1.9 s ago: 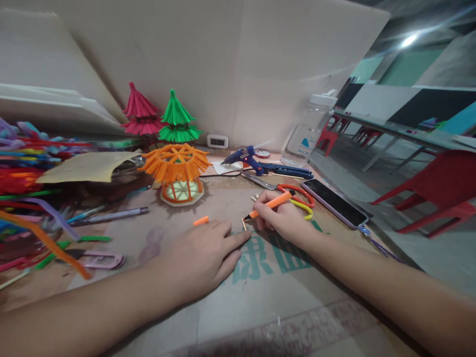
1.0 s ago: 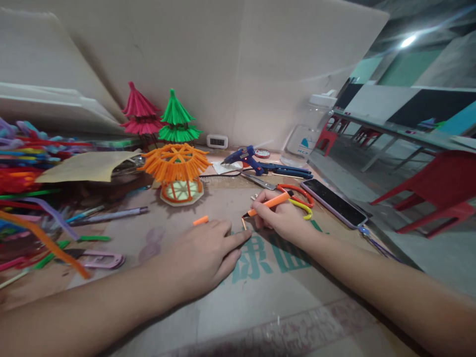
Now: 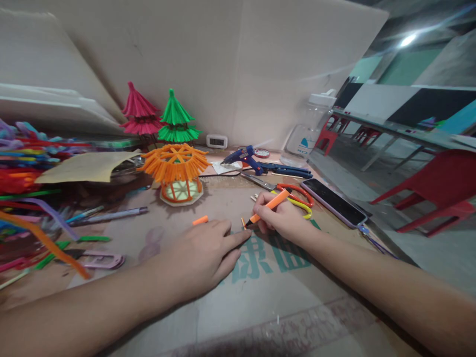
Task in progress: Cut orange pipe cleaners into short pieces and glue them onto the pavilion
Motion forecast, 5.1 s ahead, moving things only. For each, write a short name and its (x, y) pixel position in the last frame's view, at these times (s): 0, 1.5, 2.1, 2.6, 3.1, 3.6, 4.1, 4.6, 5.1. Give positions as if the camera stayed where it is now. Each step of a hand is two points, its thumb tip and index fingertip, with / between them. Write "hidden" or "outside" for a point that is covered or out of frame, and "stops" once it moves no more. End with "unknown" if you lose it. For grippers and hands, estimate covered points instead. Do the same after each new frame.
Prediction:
right hand: (252, 211)/(259, 215) (252, 201)/(255, 209) (251, 205)/(257, 212) (252, 202)/(257, 211) (246, 205)/(254, 214) (247, 211)/(255, 218) (251, 203)/(258, 211) stops

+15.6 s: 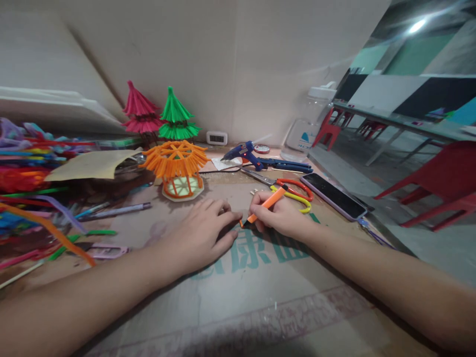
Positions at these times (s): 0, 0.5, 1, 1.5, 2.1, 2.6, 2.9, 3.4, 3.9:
orange marker pen: (266, 205) (266, 204) (266, 204) (265, 206) (292, 190) (262, 197) (260, 198) (255, 216) (265, 221)
short thin stick colored orange: (241, 223) (241, 223) (241, 223) (240, 224) (240, 212) (236, 207) (232, 203) (226, 197) (226, 197)
short thin wooden stick: hidden hidden hidden hidden hidden (250, 196) (248, 199) (244, 216) (239, 240)
left hand: (237, 232)/(243, 220) (237, 232)/(243, 220) (237, 232)/(240, 222) (237, 232)/(240, 221) (234, 229)/(242, 213) (235, 230)/(242, 217) (238, 228)/(242, 213) (234, 227)/(235, 220) (236, 232)/(232, 232)
right hand: (248, 210)/(254, 215) (248, 209)/(255, 214) (247, 208)/(253, 213) (247, 210)/(254, 215) (270, 178)/(263, 180) (252, 201)/(250, 200) (249, 203)/(249, 200) (248, 216)/(246, 215) (245, 226)/(250, 221)

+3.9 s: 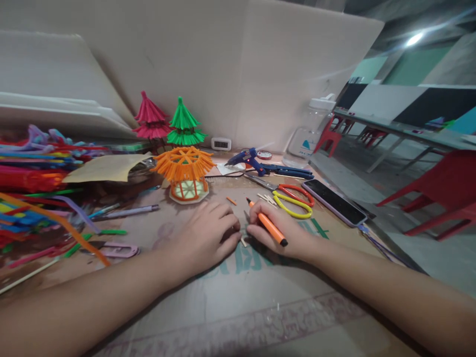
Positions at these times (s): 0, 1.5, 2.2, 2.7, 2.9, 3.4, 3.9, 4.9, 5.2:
orange marker pen: (269, 224) (272, 206) (267, 207) stops
short thin wooden stick: (243, 242) (243, 227) stops
left hand: (240, 235)/(236, 234) (238, 238)/(244, 239) (236, 239)/(244, 240) (239, 239)/(246, 240) (239, 244)/(245, 245) (238, 243)/(246, 244) (238, 243)/(246, 245) (240, 235)/(240, 225) (240, 235)/(239, 225)
right hand: (249, 229)/(254, 224) (251, 203)/(246, 210) (249, 210)/(254, 216) (249, 214)/(256, 219) (249, 214)/(255, 219) (249, 210)/(253, 215) (249, 214)/(255, 219) stops

